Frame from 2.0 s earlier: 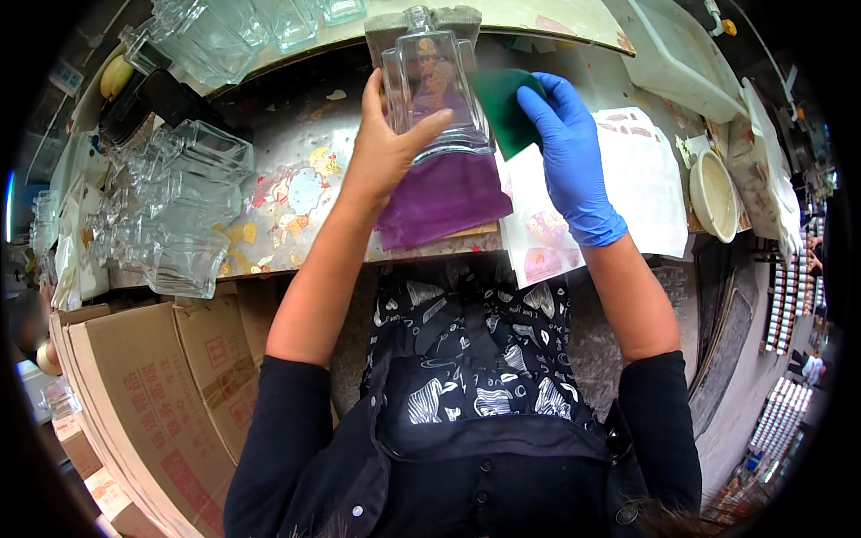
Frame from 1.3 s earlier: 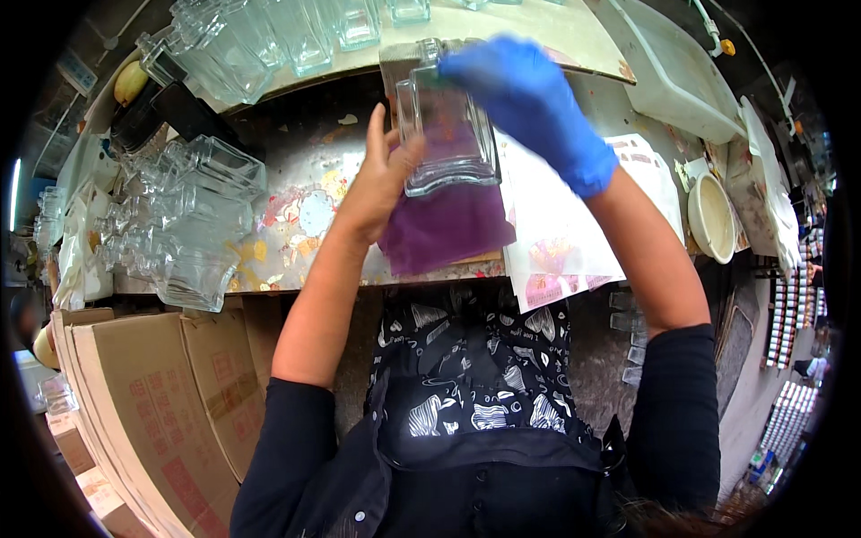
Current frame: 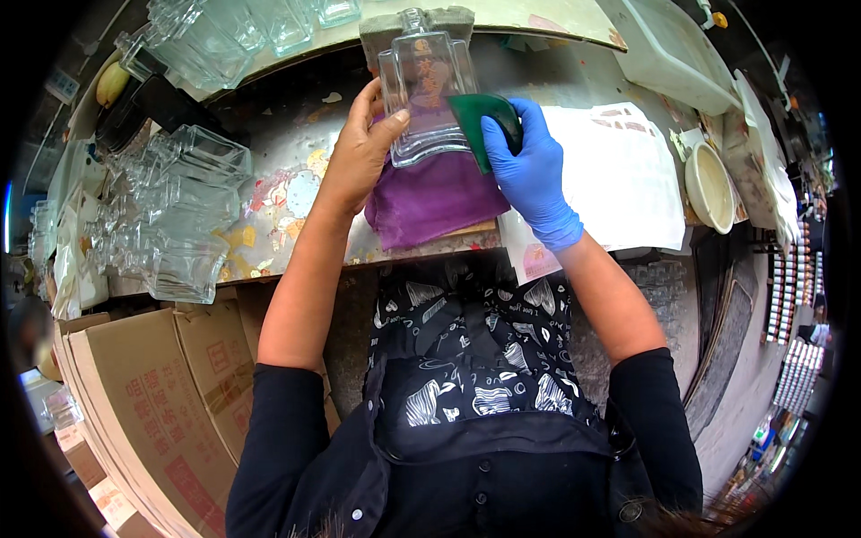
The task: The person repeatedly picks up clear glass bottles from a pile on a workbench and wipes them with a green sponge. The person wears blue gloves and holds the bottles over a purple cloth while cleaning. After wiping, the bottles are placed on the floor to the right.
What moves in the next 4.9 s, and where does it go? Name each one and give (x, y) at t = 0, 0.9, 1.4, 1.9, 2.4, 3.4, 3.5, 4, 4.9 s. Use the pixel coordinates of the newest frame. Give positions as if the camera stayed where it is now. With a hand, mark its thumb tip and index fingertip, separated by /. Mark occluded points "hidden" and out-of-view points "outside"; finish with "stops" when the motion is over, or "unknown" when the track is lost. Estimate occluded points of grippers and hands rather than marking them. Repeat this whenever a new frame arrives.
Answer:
clear glass bottle: (428, 91) (427, 92) (436, 104) (655, 336) (631, 333) hidden hidden hidden hidden
green wiping pad: (482, 124) (440, 117) (461, 210) (674, 390) (617, 350) (642, 340) (641, 337) (637, 323) (615, 267)
gold lettering decal: (545, 219) (545, 219) (545, 219) (545, 219) (545, 219) (545, 219) (545, 219) (537, 224) (572, 186)
left hand: (404, 111)/(387, 85) (404, 163)/(380, 93) (404, 64)/(416, 79) (640, 328)/(660, 267) (641, 289)/(671, 221) outside outside outside (389, 81)/(408, 77)
right hand: (484, 123)/(503, 107) (451, 131)/(444, 110) (477, 206)/(468, 196) (681, 345)/(694, 318) (640, 329)/(641, 335) (671, 329)/(661, 321) (680, 298)/(677, 289) (563, 248)/(562, 220) (606, 196)/(585, 183)

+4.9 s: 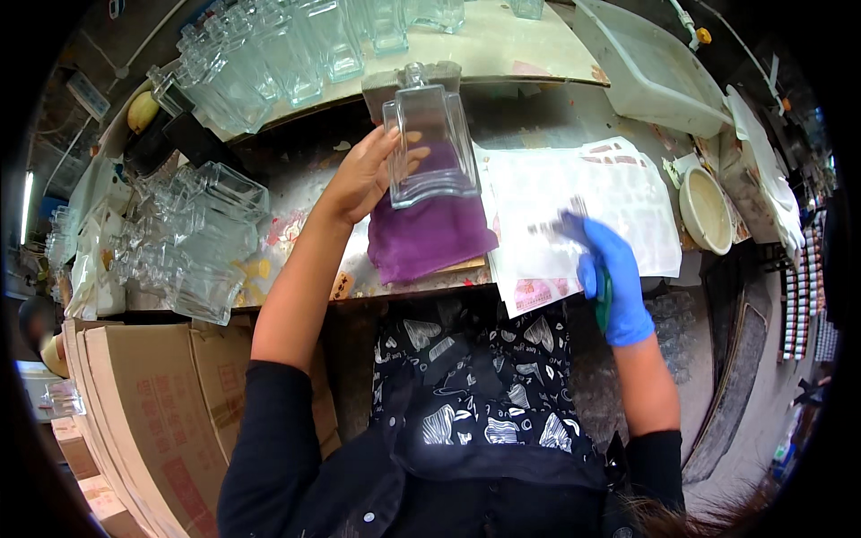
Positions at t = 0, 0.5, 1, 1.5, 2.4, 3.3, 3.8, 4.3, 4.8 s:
green wiping pad: (603, 296) (493, 217) (493, 224) (513, 126) (490, 194) (511, 225) (508, 225) (509, 226) (507, 232)
gold lettering decal: (560, 222) (430, 138) (427, 139) (425, 137) (422, 132) (431, 137) (429, 140) (434, 142) (429, 147)
left hand: (391, 132)/(409, 127) (392, 120)/(400, 122) (416, 102)/(405, 107) (406, 129)/(411, 126) (381, 116)/(406, 126) (419, 168)/(391, 127) (390, 145)/(388, 128) (415, 171)/(389, 128) (414, 179)/(387, 129)
right hand: (590, 228)/(571, 218) (456, 176)/(429, 158) (458, 180)/(432, 158) (496, 36)/(473, 38) (443, 135)/(430, 119) (449, 160)/(459, 162) (452, 159)/(455, 154) (449, 166)/(454, 153) (450, 171)/(455, 157)

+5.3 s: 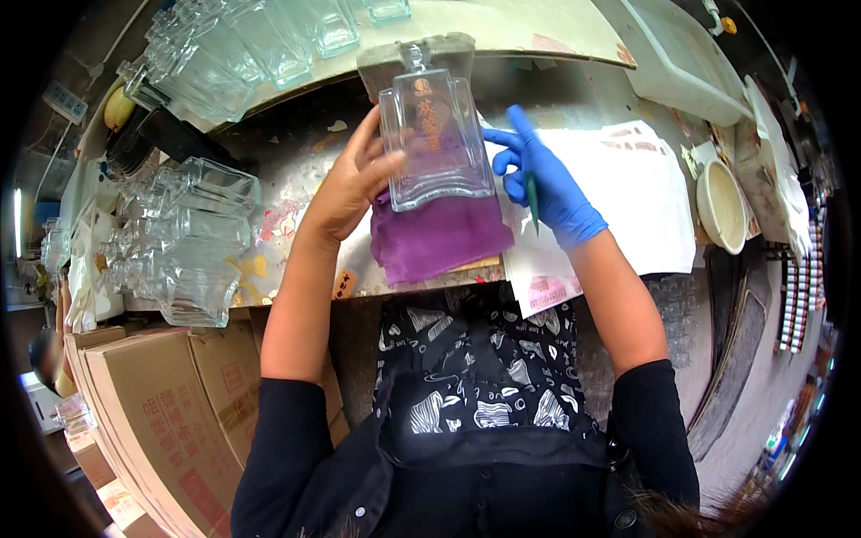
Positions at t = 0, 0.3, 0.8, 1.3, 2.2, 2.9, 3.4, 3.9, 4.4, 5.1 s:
clear glass bottle: (433, 134) (432, 131) (433, 129) (434, 132) (645, 364) hidden hidden hidden hidden hidden
green wiping pad: (533, 199) (556, 205) (520, 167) (427, 189) (637, 403) (625, 367) hidden hidden hidden (687, 252)
white backing sheet: (612, 208) (612, 208) (612, 208) (612, 208) (612, 208) (612, 208) (612, 208) (612, 208) (587, 204) (645, 183)
left hand: (402, 153)/(386, 110) (374, 143)/(386, 120) (427, 168)/(395, 119) (372, 126)/(389, 113) (674, 327)/(700, 272) (540, 132)/(510, 85) outside outside outside (350, 135)/(395, 128)
right hand: (508, 121)/(479, 143) (569, 146)/(527, 172) (541, 149)/(522, 140) (464, 199)/(436, 193) (656, 367)/(660, 362) (639, 350)/(646, 350) (665, 355)/(658, 349) (586, 276)/(585, 261) (519, 269)/(527, 255) (691, 202)/(701, 193)

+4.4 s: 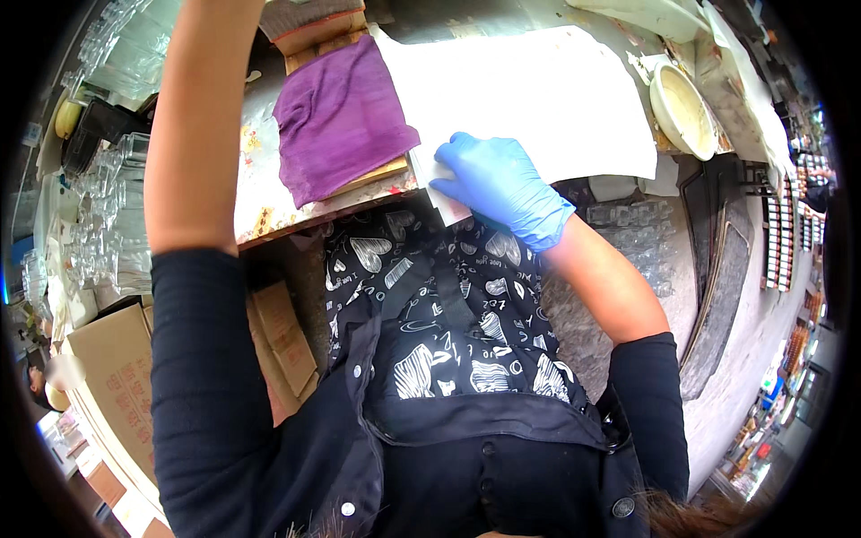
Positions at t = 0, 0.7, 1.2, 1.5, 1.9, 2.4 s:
clear glass bottle: hidden (302, 92) (280, 105) (266, 119) (273, 105) (282, 95)
green wiping pad: hidden (647, 154) (701, 120) (730, 113) (692, 113) hidden
white backing sheet: (518, 108) (586, 85) (690, 60) (760, 78) (778, 131) (778, 131)
right hand: (444, 178)/(451, 164) (641, 98)/(654, 91) (718, 68)/(717, 66) (726, 76)/(727, 87) (660, 66)/(654, 80) (636, 175)/(634, 145)

